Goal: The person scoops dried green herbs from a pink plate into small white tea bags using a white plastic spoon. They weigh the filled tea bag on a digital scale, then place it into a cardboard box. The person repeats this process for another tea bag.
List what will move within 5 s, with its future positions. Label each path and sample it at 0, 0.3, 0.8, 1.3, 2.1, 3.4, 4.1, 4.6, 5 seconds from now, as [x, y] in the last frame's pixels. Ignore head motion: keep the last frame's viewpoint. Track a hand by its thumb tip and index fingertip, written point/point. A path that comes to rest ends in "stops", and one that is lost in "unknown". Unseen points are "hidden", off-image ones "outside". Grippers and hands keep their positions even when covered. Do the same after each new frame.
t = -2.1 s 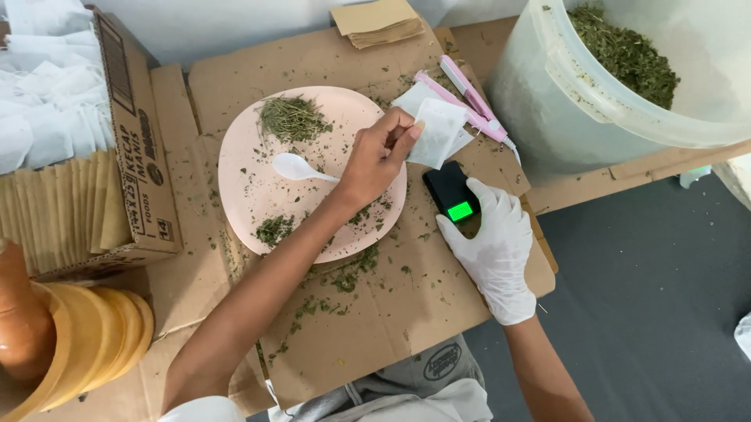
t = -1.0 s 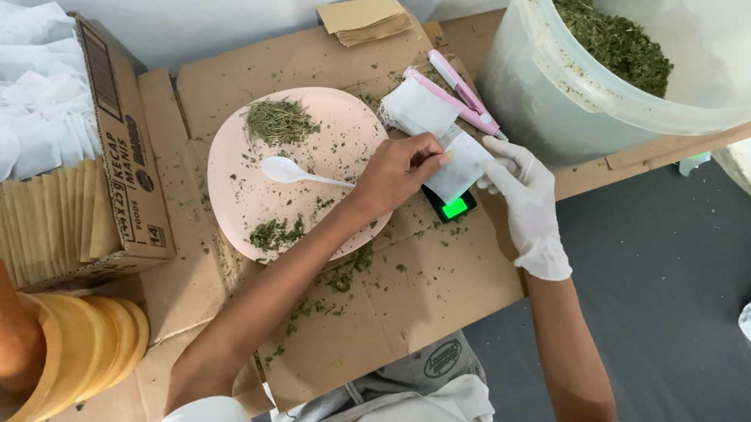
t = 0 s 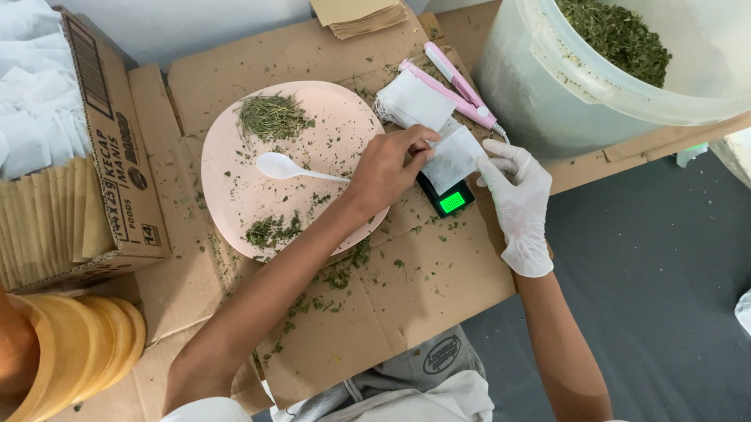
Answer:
right hand: [480, 160]/[485, 142] [481, 162]/[486, 144] [481, 161]/[484, 144] [480, 163]/[484, 146] [479, 164]/[483, 146] [479, 165]/[482, 148] [486, 161]/[487, 146] [496, 157]/[497, 146] [496, 157]/[496, 146]

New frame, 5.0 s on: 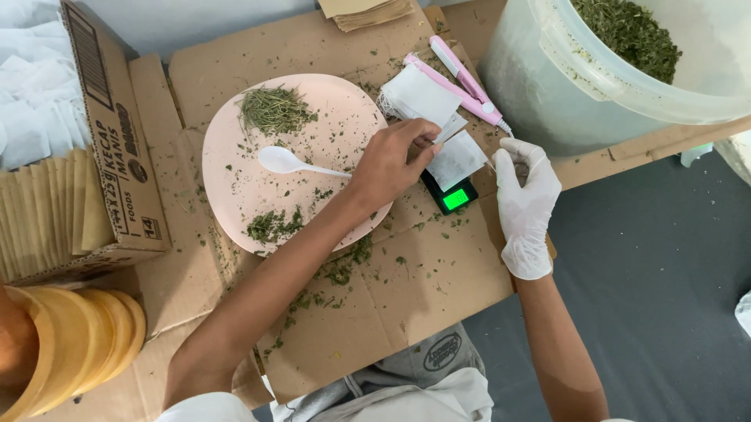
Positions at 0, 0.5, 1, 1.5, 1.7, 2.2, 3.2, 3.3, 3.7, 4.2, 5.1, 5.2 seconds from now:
white tea bag with herbs: [455, 161] [455, 161] [455, 161] [455, 161] [455, 161] [443, 162] [223, 144] [208, 162] [176, 185] [177, 190] [209, 189] [205, 188]
white plastic spoon: [304, 166] [304, 166] [304, 166] [304, 166] [304, 166] [304, 166] [303, 169] [305, 167] [292, 158] [277, 186] [301, 165] [301, 182]
left hand: [436, 147]/[440, 137] [435, 147]/[440, 137] [435, 147]/[440, 136] [435, 147]/[440, 137] [434, 145]/[439, 134] [422, 141]/[419, 123] [222, 146]/[231, 147] [207, 162]/[219, 161] [167, 192]/[168, 180] [147, 191]/[174, 169] [178, 185]/[236, 193] [175, 188]/[235, 193]
right hand: [502, 154]/[502, 143] [501, 153]/[501, 143] [500, 154]/[500, 143] [500, 153]/[500, 143] [501, 155]/[502, 144] [470, 154]/[472, 152] [278, 179]/[294, 168] [300, 178]/[300, 170] [290, 168]/[289, 165] [264, 182]/[262, 184] [302, 161]/[300, 168] [308, 175]/[307, 188]

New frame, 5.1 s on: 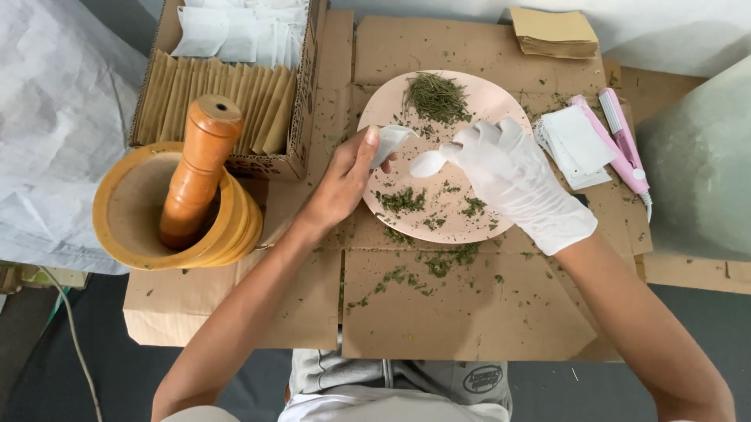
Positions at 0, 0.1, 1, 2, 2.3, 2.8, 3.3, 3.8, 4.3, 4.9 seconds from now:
white tea bag with herbs: [388, 143] [386, 140] [383, 139] [394, 146] [392, 149] [404, 166] [407, 171] [398, 156] [429, 161] [441, 165]
white plastic spoon: [446, 155] [434, 170] [473, 156] [465, 201] [443, 195] [486, 139] [460, 141] [488, 132] hidden hidden
left hand: [371, 130]/[398, 156] [369, 130]/[397, 155] [362, 125]/[393, 154] [377, 134]/[402, 160] [366, 128]/[400, 164] [389, 143]/[421, 164] [394, 147]/[426, 162] [379, 135]/[426, 165] [403, 151]/[454, 125] [446, 167]/[448, 168]
right hand: [466, 151]/[460, 157] [460, 166]/[449, 178] [487, 152]/[484, 168] [486, 200]/[477, 209] [461, 197]/[451, 202] [502, 139]/[483, 138] [484, 138]/[462, 129] [507, 136]/[481, 130] [443, 173]/[442, 155] [451, 170]/[462, 158]

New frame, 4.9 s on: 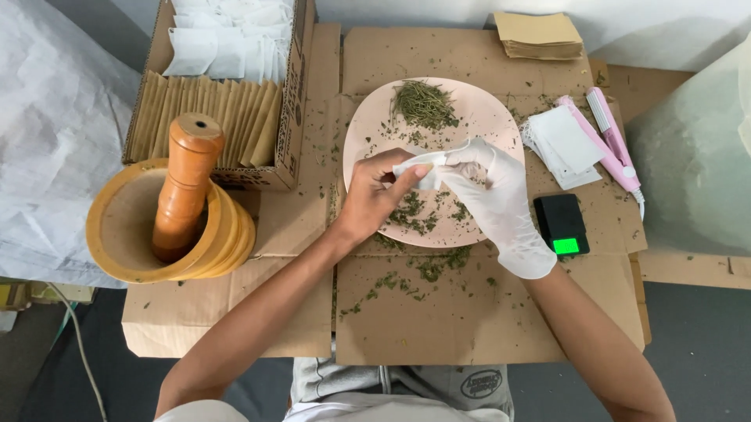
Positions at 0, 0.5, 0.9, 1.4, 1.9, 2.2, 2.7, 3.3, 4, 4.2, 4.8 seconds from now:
white tea bag with herbs: [422, 170] [421, 174] [429, 149] [450, 105] [284, 16] [182, 11] [191, 31] [190, 48] stops
left hand: [427, 172]/[430, 173] [420, 171]/[426, 179] [425, 179]/[423, 168] [433, 125]/[417, 135] [287, 16]/[265, 56] [193, 21]/[155, 46] [191, 41]/[171, 54] [195, 46]/[159, 27] outside outside [212, 171]/[187, 143]
right hand: [433, 175]/[443, 162] [444, 169]/[449, 163] [442, 164]/[447, 155] [453, 131]/[462, 125] [314, 17]/[310, 17] [217, 17]/outside [217, 54]/[212, 19] [228, 25]/[211, 14] [256, 16]/[238, 9] [267, 26]/[255, 21] [358, 186]/[364, 177]

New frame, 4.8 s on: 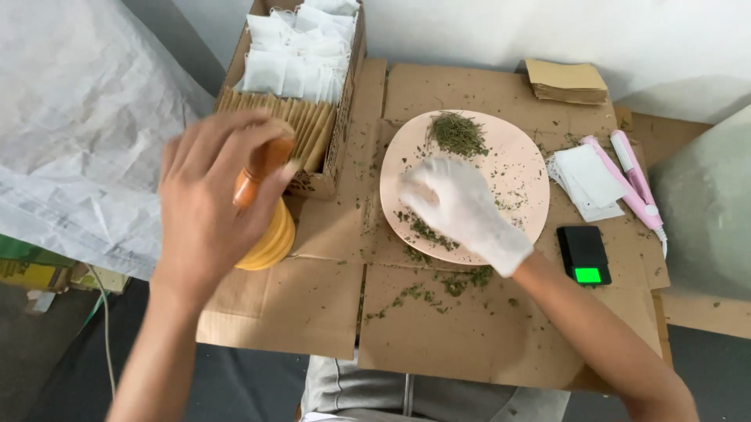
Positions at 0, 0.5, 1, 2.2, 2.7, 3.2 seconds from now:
pink plate: [465, 188] [465, 188] [460, 179] [461, 120] stops
left hand: [295, 161]/[279, 137] [418, 266]/[438, 242] [404, 246]/[440, 232] [421, 181]/[436, 170] [428, 197]/[429, 162] [170, 252]/[110, 211]
right hand: [398, 196]/[403, 189] [459, 276]/[454, 240] [474, 254]/[461, 231] [471, 184]/[457, 166] [437, 215]/[437, 165] [292, 254]/[300, 159]

